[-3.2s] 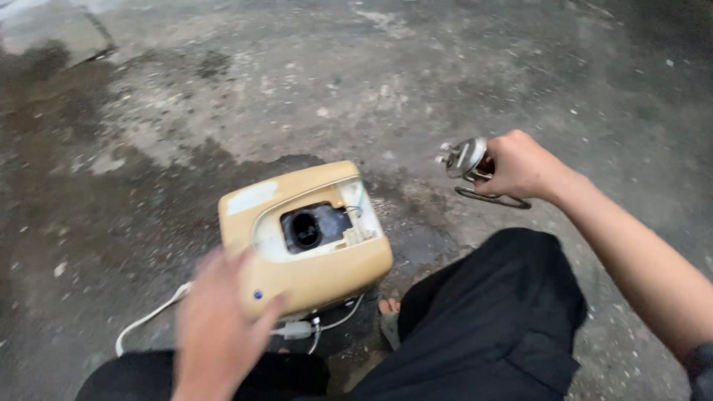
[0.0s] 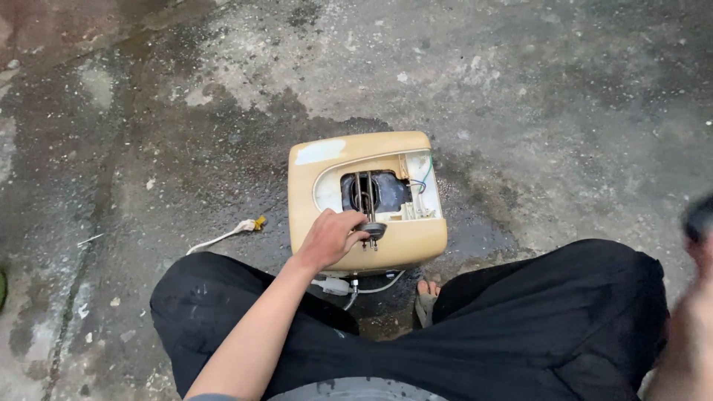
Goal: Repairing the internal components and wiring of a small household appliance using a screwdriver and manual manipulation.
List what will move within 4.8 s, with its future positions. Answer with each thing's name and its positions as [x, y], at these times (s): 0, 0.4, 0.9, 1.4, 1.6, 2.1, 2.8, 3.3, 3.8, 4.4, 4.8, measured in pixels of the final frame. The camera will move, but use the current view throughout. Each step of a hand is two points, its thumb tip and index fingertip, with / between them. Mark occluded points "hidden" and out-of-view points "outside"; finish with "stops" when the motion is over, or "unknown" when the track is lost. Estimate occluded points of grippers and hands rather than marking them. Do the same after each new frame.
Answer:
metal heating element: [367, 217] [367, 225] [360, 190] [360, 195] [359, 196] [359, 192] [360, 193] [363, 197] [356, 201] [352, 200] [353, 195]
black rubber gasket ring: [699, 218] [524, 185] [512, 187] [508, 187] [510, 189] [511, 192] [510, 192] [480, 203] [375, 195] [362, 191] [353, 196]
left hand: [367, 235]/[363, 225] [361, 227]/[361, 224] [351, 185]/[347, 186] [351, 188]/[340, 192] [349, 191]/[342, 199] [352, 186]/[340, 186] [350, 194]/[343, 189] [357, 198]/[357, 195] [354, 193]/[355, 194] [356, 171]/[358, 183] [362, 170]/[347, 177]
right hand: outside/[698, 236] [519, 218]/[532, 207] [513, 214]/[520, 204] [511, 212]/[519, 202] [515, 213]/[522, 203] [517, 214]/[524, 203] [518, 213]/[523, 203] [504, 212]/[503, 199] [380, 222]/[387, 208] [369, 207]/[366, 203] [360, 205]/[356, 201]

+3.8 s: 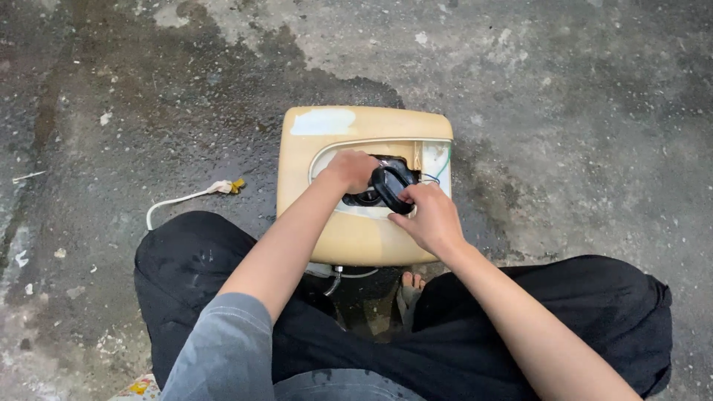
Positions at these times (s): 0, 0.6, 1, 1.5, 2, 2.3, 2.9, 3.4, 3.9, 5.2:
black rubber gasket ring: [393, 187] [377, 178] [365, 182] [360, 179] [361, 181] [362, 181] [369, 190] [375, 187] [381, 183] [370, 183]
left hand: [365, 176]/[365, 177] [375, 154]/[371, 166] [383, 155]/[361, 157] [369, 158]/[359, 166] [363, 156]/[360, 168] [366, 158]/[359, 170] [372, 169]/[371, 167] [391, 168]/[389, 177] [393, 159]/[380, 162] [383, 167]/[360, 174]
right hand: [394, 218]/[404, 203] [383, 198]/[379, 192] [373, 194]/[368, 188] [376, 192]/[371, 186] [370, 195]/[368, 191] [368, 194]/[366, 192] [378, 180]/[387, 188] [410, 184]/[410, 187] [403, 185]/[404, 183] [385, 181]/[390, 174]

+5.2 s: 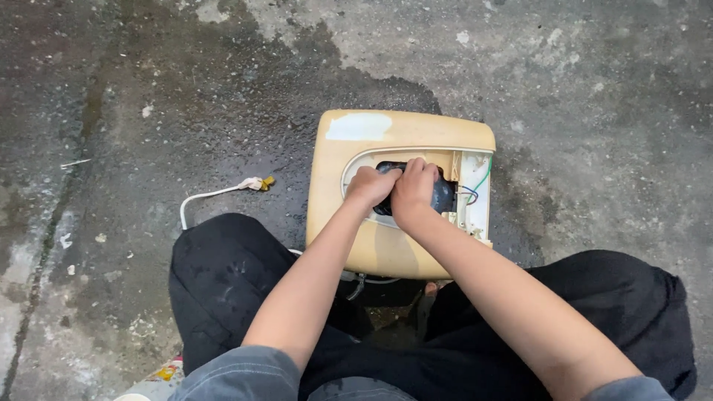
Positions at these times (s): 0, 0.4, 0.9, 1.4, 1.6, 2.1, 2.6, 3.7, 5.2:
black rubber gasket ring: [389, 189] [402, 179] [405, 177] [402, 184] [402, 184] [396, 187] [398, 188] [404, 184] [395, 192]
left hand: [402, 174]/[379, 180] [398, 173]/[391, 174] [400, 175]/[390, 178] [402, 222]/[405, 185] [396, 205]/[398, 189] [395, 201]/[399, 169] [394, 205]/[406, 169] [392, 206]/[386, 200] [394, 193]/[403, 188]
right hand: [404, 187]/[410, 179] [415, 195]/[414, 187] [418, 195]/[416, 190] [416, 196]/[413, 191] [411, 193]/[409, 192] [402, 203]/[408, 197] [411, 201]/[413, 198] [411, 198]/[410, 203] [399, 201]/[404, 207]

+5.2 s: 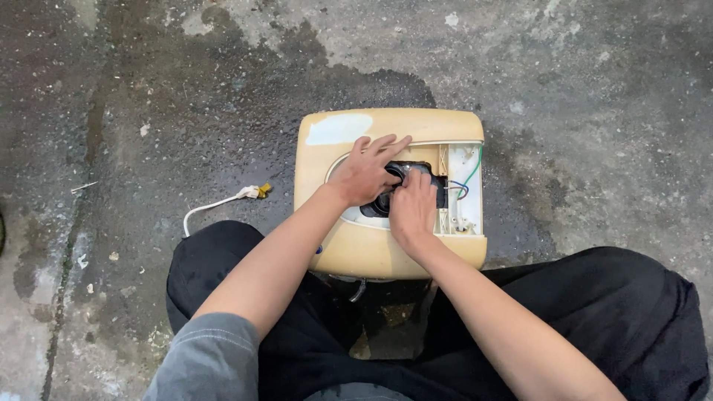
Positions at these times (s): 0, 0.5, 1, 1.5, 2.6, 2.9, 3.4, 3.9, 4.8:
metal heating element: [392, 186] [394, 172] [390, 176] hidden hidden hidden hidden [389, 172] hidden
black rubber gasket ring: [390, 185] [395, 171] [389, 175] [390, 178] [387, 175] [390, 167] [414, 162] [390, 172] [388, 177]
left hand: [387, 186]/[396, 181] [397, 198]/[390, 194] [405, 216]/[401, 192] [404, 213]/[394, 187] [396, 204]/[390, 201] [402, 195]/[398, 198] [421, 195]/[415, 199] [391, 198]/[390, 193] [387, 197]/[380, 185]
right hand: [396, 194]/[402, 200] [409, 171]/[411, 175] [408, 169]/[405, 175] [400, 174]/[404, 178] [395, 178]/[402, 178] [406, 175]/[409, 175] [426, 168]/[431, 164] [401, 175]/[406, 175] [395, 181]/[404, 181]

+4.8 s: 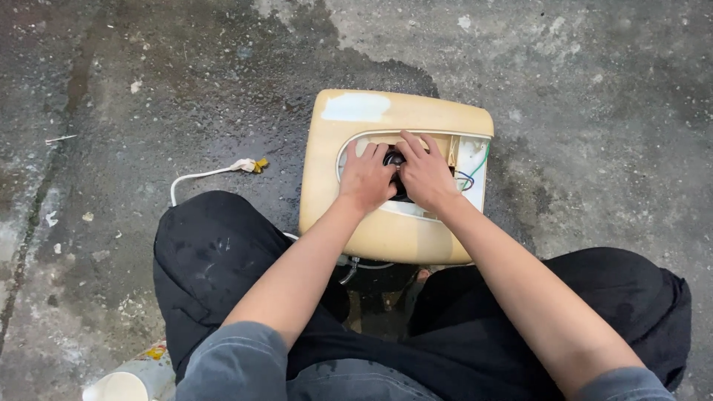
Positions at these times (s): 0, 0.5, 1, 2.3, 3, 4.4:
left hand: [391, 184]/[385, 173] [392, 178]/[389, 176] [392, 184]/[388, 183] [394, 183]/[385, 188] [392, 183]/[384, 187] [394, 179]/[389, 181]
right hand: [402, 169]/[410, 171] [403, 170]/[410, 168] [397, 188]/[404, 185] [404, 190]/[405, 188] [404, 185]/[405, 186] [405, 174]/[404, 169]

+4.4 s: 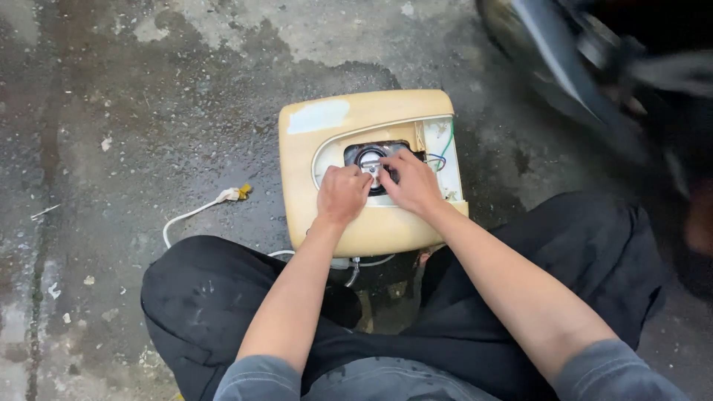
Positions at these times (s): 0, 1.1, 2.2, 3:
right hand: [382, 173]/[381, 167] [370, 171]/[370, 174] [384, 186]/[384, 182] [391, 184]/[388, 183]

